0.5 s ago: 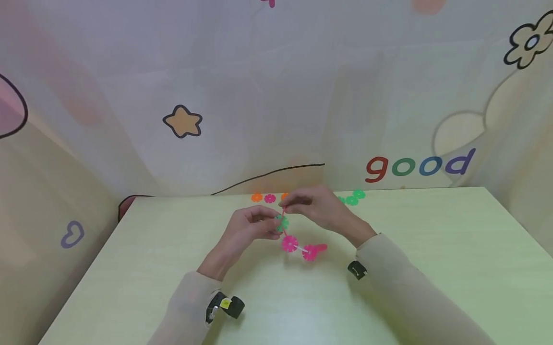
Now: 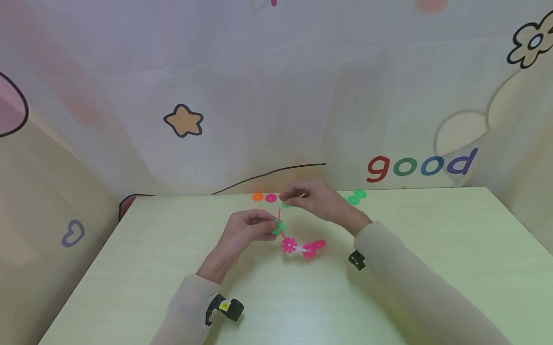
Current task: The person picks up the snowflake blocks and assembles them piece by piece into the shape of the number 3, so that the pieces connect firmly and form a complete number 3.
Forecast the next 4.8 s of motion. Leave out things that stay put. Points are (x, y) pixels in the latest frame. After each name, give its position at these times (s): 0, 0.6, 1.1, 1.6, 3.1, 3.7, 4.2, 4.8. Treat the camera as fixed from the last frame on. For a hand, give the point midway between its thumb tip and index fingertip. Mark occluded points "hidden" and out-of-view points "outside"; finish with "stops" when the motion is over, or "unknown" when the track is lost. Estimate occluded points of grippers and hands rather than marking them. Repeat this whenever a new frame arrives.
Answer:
chain of linked snowflake blocks: (289, 244) (284, 244) (283, 246) (283, 247) (278, 244) (276, 245) (275, 246) (271, 244)
pink snowflake block: (271, 197) (271, 197) (268, 198) (268, 201) (288, 200) (291, 199) (289, 204) (285, 205)
right hand: (286, 201) (280, 190) (273, 199) (272, 201) (293, 195) (295, 194) (293, 199) (289, 202)

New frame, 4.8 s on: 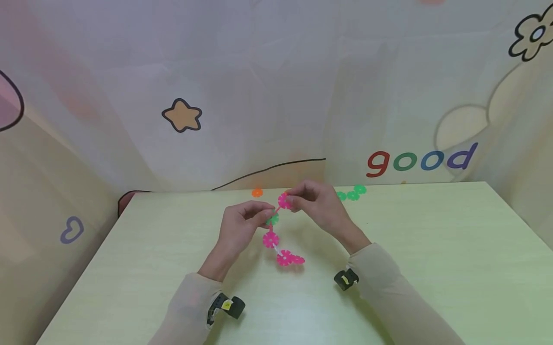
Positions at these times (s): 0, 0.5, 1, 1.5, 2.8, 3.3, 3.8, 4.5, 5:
chain of linked snowflake blocks: (270, 240) (282, 241) (293, 245) (292, 246) (288, 249) (287, 249) (287, 252) stops
pink snowflake block: (284, 200) (284, 199) (281, 210) (278, 212) (276, 212) (275, 210) (277, 212) stops
orange snowflake block: hidden hidden (289, 192) (289, 192) (289, 195) (292, 192) (292, 197) (285, 205) (282, 207)

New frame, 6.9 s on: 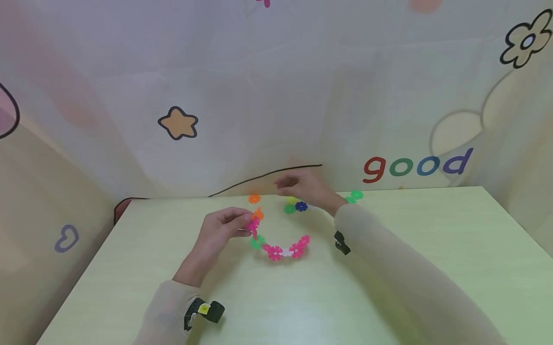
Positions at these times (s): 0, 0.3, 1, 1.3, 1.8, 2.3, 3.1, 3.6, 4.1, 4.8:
chain of linked snowflake blocks: (272, 252) (267, 251) (263, 248) (268, 250) (274, 255) (278, 258) (282, 258) (281, 260) (272, 260) (284, 254)
pink snowflake block: (253, 225) (247, 224) (243, 220) (249, 223) (257, 225) (261, 227) (266, 227) (269, 230) (264, 229) (269, 231)
orange snowflake block: (257, 215) (252, 211) (246, 209) (251, 211) (261, 214) (265, 215) (270, 217) stops
orange snowflake block: hidden (258, 216) (265, 219) (284, 218) (295, 220) (296, 219) (284, 202) (279, 210) (275, 212) (274, 210)
orange snowflake block: (254, 198) (254, 198) (260, 201) (278, 203) (291, 207) stops
left hand: (257, 213) (252, 211) (247, 210) (252, 211) (260, 215) (263, 217) (268, 218) stops
right hand: (280, 188) (266, 196) (266, 210) (283, 210) (295, 214) (297, 216) (290, 199) (285, 204) (282, 208) (279, 206)

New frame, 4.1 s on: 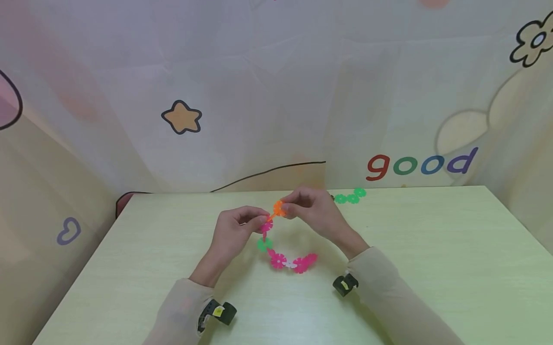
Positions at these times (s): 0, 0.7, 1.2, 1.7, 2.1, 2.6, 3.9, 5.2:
chain of linked snowflake blocks: (275, 257) (286, 251) (293, 251) (282, 255) (280, 255) (278, 254) (280, 256) (287, 257)
pink snowflake block: (267, 225) (272, 228) (271, 232) (269, 237) (268, 237) (267, 235) (268, 236) (273, 243)
orange snowflake block: (270, 218) (273, 218) (274, 222) (272, 226) (270, 226) (269, 226) (271, 224) (275, 230)
orange snowflake block: (279, 209) (278, 207) (275, 211) (275, 216) (273, 216) (273, 215) (274, 213) (278, 221)
orange snowflake block: (293, 203) (293, 203) (293, 203) (293, 203) (293, 203) (294, 203) (287, 205) (284, 212)
right hand: (285, 205) (283, 203) (281, 206) (303, 186) (295, 198) (295, 201) (293, 204) (288, 209)

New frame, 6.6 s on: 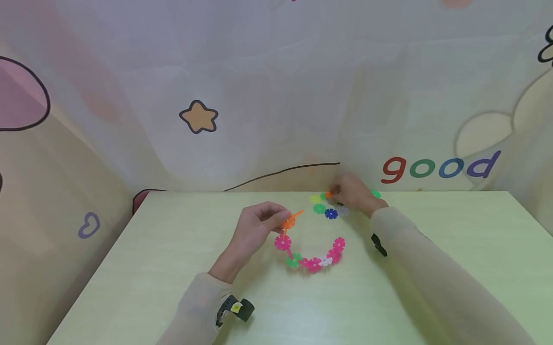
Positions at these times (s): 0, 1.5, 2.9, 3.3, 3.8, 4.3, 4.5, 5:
chain of linked snowflake blocks: (294, 261) (295, 259) (288, 260) (287, 260) (287, 255) (282, 239) (279, 232) (279, 235)
pink snowflake block: (283, 242) (282, 242) (278, 240) (278, 241) (277, 237) (278, 222) stops
orange snowflake block: (285, 231) (285, 230) (280, 229) (280, 229) (281, 221) (282, 213) stops
orange snowflake block: (289, 221) (289, 220) (286, 219) (285, 220) (285, 217) (290, 204) stops
orange snowflake block: (298, 214) (298, 211) (294, 212) (293, 213) (294, 210) (299, 202) stops
orange snowflake block: (329, 195) (310, 203) (303, 207) (302, 207) (304, 206) (310, 199) stops
left hand: (292, 212) (292, 211) (291, 209) (291, 210) (290, 207) (287, 201) stops
right hand: (329, 196) (316, 199) (310, 206) (308, 206) (308, 203) (314, 198) stops

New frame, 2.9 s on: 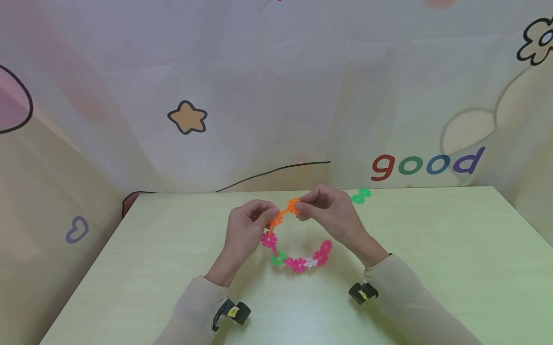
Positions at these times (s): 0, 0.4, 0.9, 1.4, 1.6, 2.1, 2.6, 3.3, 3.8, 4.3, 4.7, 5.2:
chain of linked snowflake blocks: (279, 259) (279, 259) (278, 254) (273, 238) (270, 231) (270, 235) (262, 234) (259, 241) (261, 241) (264, 244) (261, 250) (258, 254)
pink snowflake block: (270, 240) (269, 240) (269, 236) (268, 221) (269, 217) (268, 220) (263, 218) (266, 223) (268, 226) (271, 230) (270, 234) (270, 237)
orange snowflake block: (271, 228) (271, 228) (272, 220) (273, 212) (274, 208) (273, 210) (269, 209) (275, 214) (279, 217) (282, 221) (283, 224) (284, 229)
orange snowflake block: (276, 218) (276, 219) (276, 216) (280, 203) (280, 199) (280, 201) (276, 200) (284, 206) (288, 209) (291, 215) (295, 220) (297, 225)
orange snowflake block: (285, 211) (284, 212) (285, 209) (290, 201) (292, 197) (291, 199) (287, 199) (294, 209) (299, 214) (303, 221) (305, 227) (305, 234)
orange snowflake block: (294, 206) (292, 206) (294, 205) (300, 198) (303, 195) (302, 198) (299, 199) (305, 211) (309, 218) (314, 226) (315, 234) (315, 241)
white snowflake block: (334, 210) (334, 210) (334, 210) (334, 210) (334, 210) (334, 210) (334, 210) (335, 210) (333, 211) (300, 193) (294, 203) (293, 208)
left hand: (282, 209) (281, 209) (281, 206) (278, 201) (277, 200) (278, 201) (274, 199) (280, 204) (283, 206) (287, 210) (290, 214) (291, 217)
right hand: (300, 205) (298, 205) (298, 202) (304, 197) (307, 193) (306, 196) (318, 183) (333, 206) (332, 207) (305, 189) (298, 197) (295, 203)

